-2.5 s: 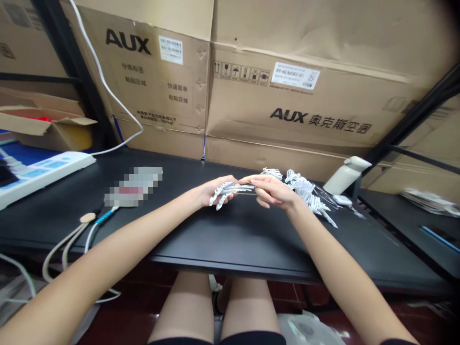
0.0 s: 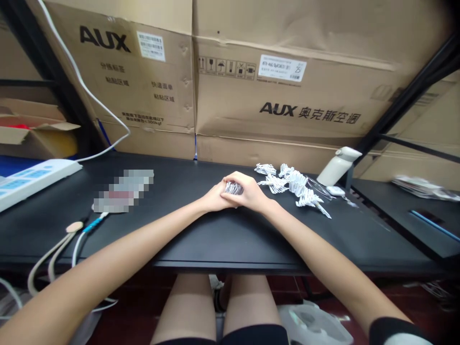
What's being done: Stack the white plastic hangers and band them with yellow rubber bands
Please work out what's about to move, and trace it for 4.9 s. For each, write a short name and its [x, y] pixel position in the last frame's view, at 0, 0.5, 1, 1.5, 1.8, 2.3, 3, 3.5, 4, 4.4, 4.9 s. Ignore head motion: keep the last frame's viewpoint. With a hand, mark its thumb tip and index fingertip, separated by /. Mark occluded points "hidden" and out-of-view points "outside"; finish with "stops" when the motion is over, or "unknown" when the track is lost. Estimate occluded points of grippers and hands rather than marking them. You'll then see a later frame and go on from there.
left hand: [240, 206]/[239, 187] [233, 206]/[239, 189] [233, 203]/[236, 188] [231, 195]/[235, 187] [231, 193]/[235, 186] [231, 190]/[234, 183] [227, 185]/[234, 182] [231, 192]/[232, 181] [228, 184]/[229, 183] [217, 176]/[220, 173] [230, 187]/[228, 178]
right hand: [224, 195]/[222, 184] [226, 194]/[224, 188] [242, 175]/[242, 174] [237, 188]/[237, 189] [237, 186]/[239, 189] [238, 185]/[240, 187] [236, 175]/[238, 181] [234, 185]/[238, 181] [230, 188]/[237, 182] [230, 189]/[235, 182] [238, 177]/[243, 174]

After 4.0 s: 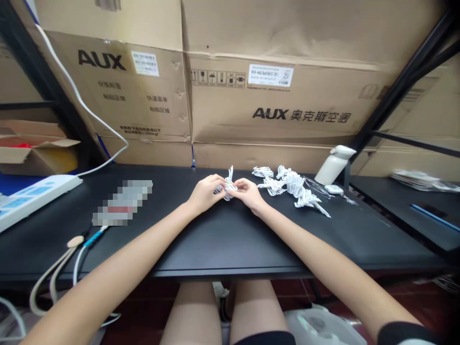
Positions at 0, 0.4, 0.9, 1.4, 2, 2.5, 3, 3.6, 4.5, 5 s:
left hand: [225, 189]/[227, 189] [214, 182]/[217, 179] [227, 193]/[225, 183] [234, 201]/[236, 196] [233, 189]/[234, 189] [219, 173]/[224, 177] [219, 176]/[223, 179] [230, 186]/[230, 182] [223, 181]/[226, 180] [223, 194]/[225, 180]
right hand: [227, 193]/[234, 187] [227, 194]/[232, 187] [235, 182]/[240, 179] [236, 178]/[233, 184] [233, 182]/[229, 180] [229, 194]/[228, 188] [221, 206]/[229, 171] [225, 202]/[230, 175] [231, 190]/[234, 182] [235, 187]/[238, 180]

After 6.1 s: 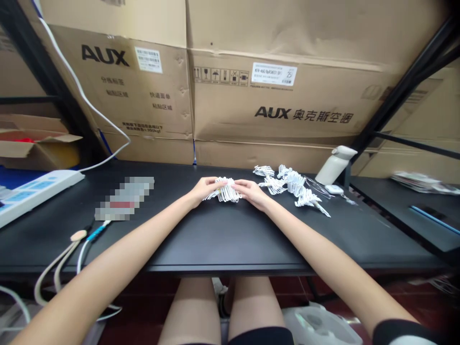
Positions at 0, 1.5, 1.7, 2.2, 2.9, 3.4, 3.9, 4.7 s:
bundle of white plastic hangers: [226, 190] [262, 176] [259, 174] stops
bundle of white plastic hangers: [308, 197] [308, 197] [308, 197] [310, 210] [223, 186] [224, 179] stops
left hand: [228, 182]/[228, 184] [224, 179]/[224, 182] [224, 181]/[224, 183] [226, 184]/[225, 185] [228, 192]/[231, 186] [228, 189]/[232, 182] [230, 195]/[233, 183] [230, 194]/[227, 194]
right hand: [233, 186]/[230, 185] [261, 167]/[267, 171] [288, 169]/[293, 167] [301, 214]/[310, 200] [219, 201]/[225, 173] [229, 191]/[227, 185] [230, 191]/[230, 191] [227, 191]/[239, 198]

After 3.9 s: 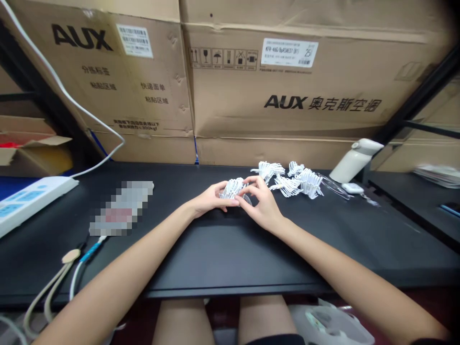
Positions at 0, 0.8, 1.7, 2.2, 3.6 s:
bundle of white plastic hangers: [233, 189] [236, 190] [239, 195] [230, 188] [213, 184]
left hand: [239, 204]/[241, 188] [238, 201]/[235, 200] [245, 206]/[238, 204] [237, 192]/[237, 192] [223, 175]/[222, 180]
right hand: [239, 199]/[239, 198] [237, 201]/[250, 208] [248, 183]/[252, 189] [243, 190]/[245, 193] [250, 182]/[253, 186]

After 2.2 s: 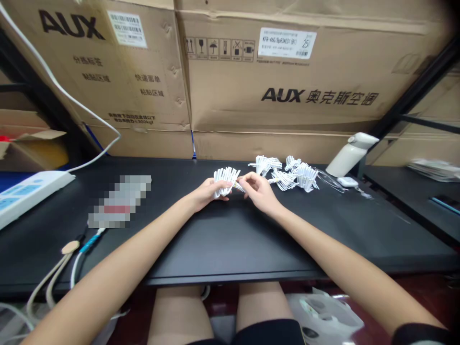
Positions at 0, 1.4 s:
bundle of white plastic hangers: [226, 180] [210, 177]
left hand: [233, 185]/[233, 185] [219, 168]/[218, 173]
right hand: [239, 182]/[241, 186] [246, 175]/[250, 179]

